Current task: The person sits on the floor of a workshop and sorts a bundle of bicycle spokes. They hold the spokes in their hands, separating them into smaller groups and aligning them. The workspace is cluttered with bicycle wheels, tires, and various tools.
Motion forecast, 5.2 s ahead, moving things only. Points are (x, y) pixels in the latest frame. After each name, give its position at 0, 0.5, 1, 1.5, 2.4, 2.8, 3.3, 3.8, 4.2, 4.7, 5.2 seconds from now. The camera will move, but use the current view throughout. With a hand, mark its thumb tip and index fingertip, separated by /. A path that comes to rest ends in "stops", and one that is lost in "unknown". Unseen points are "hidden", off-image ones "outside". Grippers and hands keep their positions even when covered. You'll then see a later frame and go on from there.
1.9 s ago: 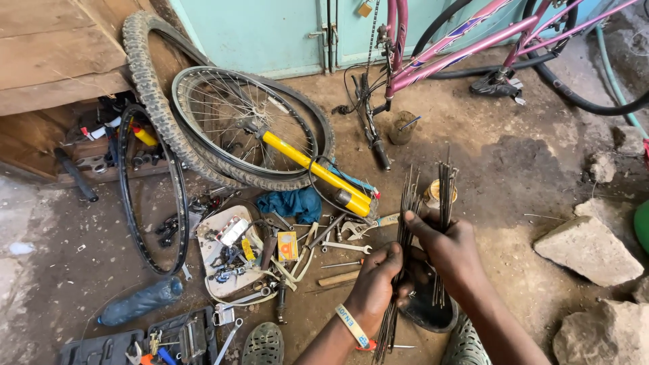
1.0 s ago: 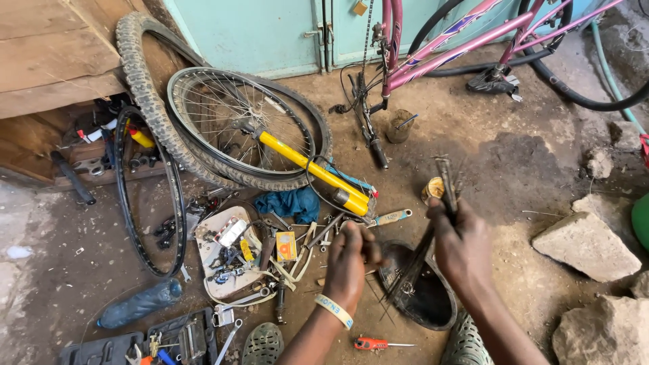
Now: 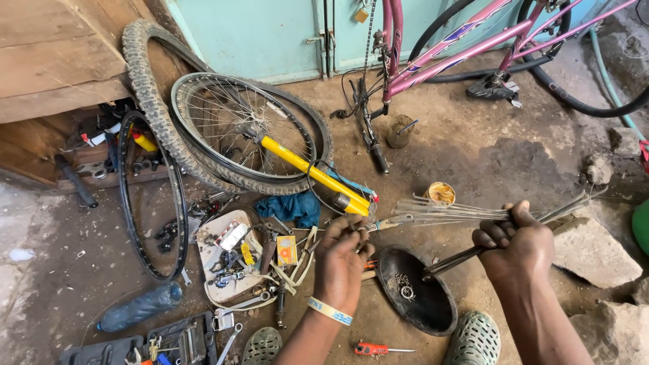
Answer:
large bundle of bicycle spokes: (507, 231) (480, 242) (501, 238) (457, 242) (439, 252) (425, 263) stops
left hand: (360, 238)/(356, 219) (350, 218)/(346, 202) (243, 207)/(246, 202) (347, 235)/(345, 218) (406, 240)/(396, 251) (388, 228)/(371, 256) (388, 229)/(379, 257) (382, 225)/(375, 244) (373, 220)/(368, 246) (345, 211)/(349, 234) (340, 212)/(342, 215)
right hand: (513, 205)/(512, 210) (481, 223)/(478, 226) (501, 220)/(505, 223) (463, 217)/(462, 221) (439, 228)/(447, 238) (425, 232)/(435, 246) (427, 236)/(439, 251) (429, 236)/(443, 252) (431, 235)/(443, 248) (439, 234)/(444, 237) (433, 238)/(442, 243)

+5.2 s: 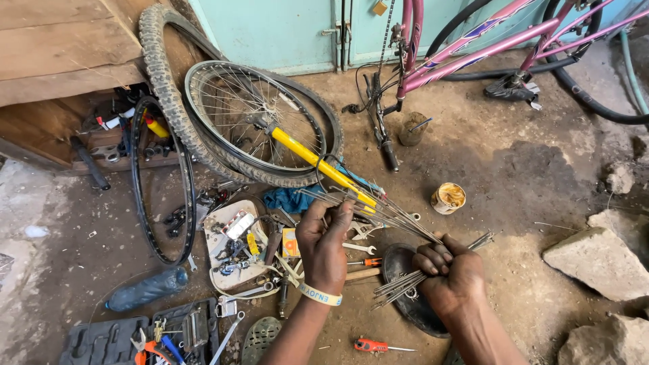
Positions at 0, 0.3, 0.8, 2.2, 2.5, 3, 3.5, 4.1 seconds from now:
large bundle of bicycle spokes: (436, 262) (444, 259) (456, 256) (593, 281) (602, 293) (494, 259) (477, 254) (508, 238)
small bunch of bicycle spokes: hidden (297, 196) (301, 225) hidden hidden (351, 289) (345, 277) (363, 265)
left hand: (347, 206)/(349, 209) (290, 192)/(294, 195) (288, 198)/(296, 200) (298, 239)/(307, 224) (310, 235)/(321, 220) (355, 286)/(365, 286) (360, 253)/(366, 253) (376, 225)/(392, 243)
right hand: (440, 238)/(450, 244) (452, 232)/(457, 234) (461, 230)/(470, 233) (637, 216)/(631, 233) (642, 224)/(639, 243) (466, 230)/(481, 254) (451, 222)/(460, 244) (508, 201)/(495, 218)

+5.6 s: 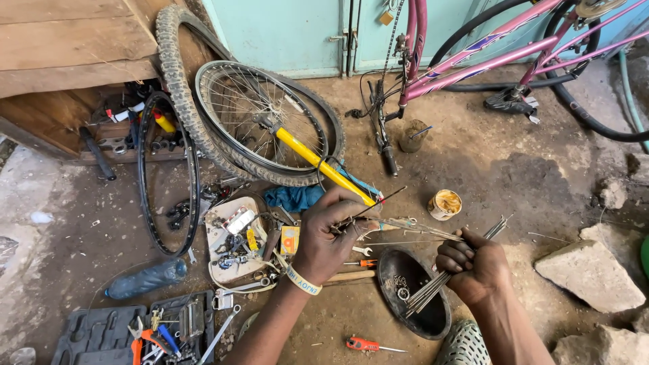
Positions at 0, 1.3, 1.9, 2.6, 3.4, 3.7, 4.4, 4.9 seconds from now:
large bundle of bicycle spokes: (458, 262) (487, 255) (408, 255) (434, 247) (413, 244) (400, 248) (412, 262) (426, 257)
small bunch of bicycle spokes: (345, 221) (293, 211) (347, 225) (335, 231) (348, 222) (343, 227) (357, 244) (334, 221)
left hand: (374, 221)/(372, 212) (320, 189)/(321, 187) (385, 223)/(383, 223) (355, 202)/(359, 210) (378, 219)/(380, 221) (374, 214)/(376, 228) (389, 229)/(389, 243) (342, 209)/(346, 230)
right hand: (459, 233)/(466, 237) (489, 224)/(492, 234) (390, 244)/(404, 267) (410, 233)/(404, 245) (397, 237)/(411, 262) (386, 245)/(398, 265) (386, 240)/(399, 259) (402, 239)/(397, 256)

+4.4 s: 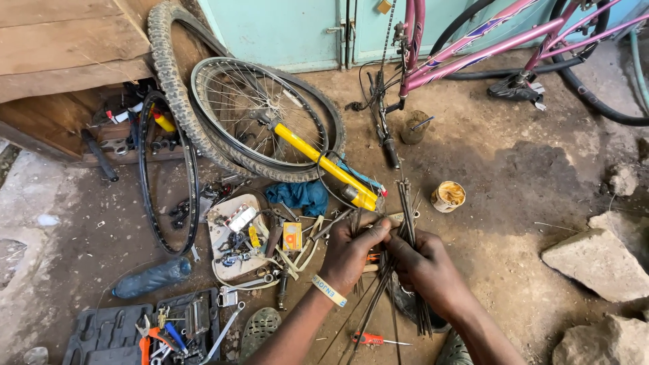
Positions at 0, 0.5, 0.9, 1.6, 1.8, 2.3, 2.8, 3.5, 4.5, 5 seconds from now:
large bundle of bicycle spokes: (413, 255) (427, 250) (456, 243) (553, 236) (493, 242) (428, 266) (447, 236) (476, 224) (456, 231) (438, 242)
small bunch of bicycle spokes: (356, 238) (333, 216) (359, 258) (339, 226) (336, 217) (312, 213) (281, 205) (348, 264) (375, 251) (346, 237)
left hand: (388, 223)/(388, 237) (341, 204)/(345, 224) (382, 243)/(384, 239) (368, 220)/(357, 231) (370, 208)/(375, 198) (328, 188)/(337, 196) (269, 174)/(285, 188) (389, 234)/(387, 249) (398, 244)/(394, 247) (351, 240)/(365, 228)
right hand: (386, 234)/(399, 252) (402, 232)/(397, 250) (433, 217)/(415, 208) (546, 201)/(539, 203) (489, 211)/(480, 208) (417, 238)/(409, 234) (434, 205)/(423, 224) (458, 204)/(447, 225) (436, 208)/(424, 222) (418, 216)/(408, 223)

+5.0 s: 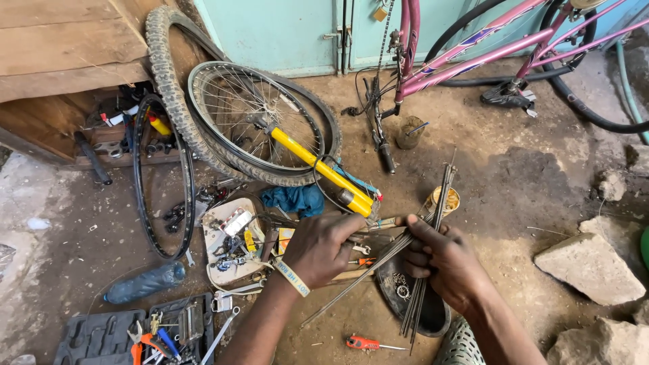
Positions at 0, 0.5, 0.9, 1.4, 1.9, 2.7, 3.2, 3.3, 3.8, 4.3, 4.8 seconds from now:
large bundle of bicycle spokes: (430, 245) (427, 261) (421, 267) (444, 246) (430, 242) (438, 236) (445, 236) (447, 237) (453, 233) (429, 252) (407, 266)
small bunch of bicycle spokes: (340, 241) (328, 235) (342, 238) (323, 206) (364, 257) (365, 251) (369, 269) (372, 267) (376, 261) (365, 248) (336, 231)
left hand: (345, 244)/(358, 232) (329, 239)/(343, 232) (344, 240)/(353, 239) (328, 201)/(326, 226) (402, 256)/(406, 230) (395, 251)/(397, 246) (413, 268)/(413, 270) (410, 270)/(410, 273) (400, 256)/(399, 274) (382, 238)/(380, 260) (341, 209)/(351, 216)
right hand: (410, 220)/(400, 227) (398, 237)/(400, 251) (394, 240)/(401, 255) (432, 214)/(424, 234) (408, 229)/(406, 248) (412, 223)/(403, 238) (422, 221)/(413, 236) (425, 218)/(417, 234) (436, 209)/(434, 226) (415, 216)/(411, 239) (384, 234)/(380, 253)

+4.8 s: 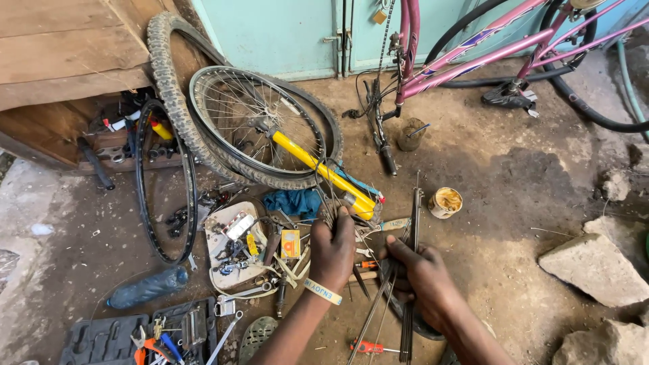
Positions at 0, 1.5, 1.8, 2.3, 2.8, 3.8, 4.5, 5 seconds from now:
large bundle of bicycle spokes: (412, 269) (405, 260) (401, 255) (400, 256) (420, 255) (474, 245) (479, 242) (491, 243)
small bunch of bicycle spokes: (340, 233) (314, 215) (321, 216) (343, 227) (331, 218) (345, 226) (334, 226) (308, 225)
left hand: (345, 212)/(355, 218) (319, 197)/(324, 228) (340, 202)/(343, 203) (340, 235)/(351, 222) (327, 227)/(328, 212) (382, 223)/(387, 206) (352, 205)/(363, 189) (306, 192)/(317, 182)
right hand: (388, 236)/(384, 255) (380, 249)/(386, 270) (383, 256)/(392, 270) (382, 254)/(385, 268) (411, 238)/(412, 255) (483, 209)/(476, 220) (490, 207)/(477, 219) (508, 208)/(494, 220)

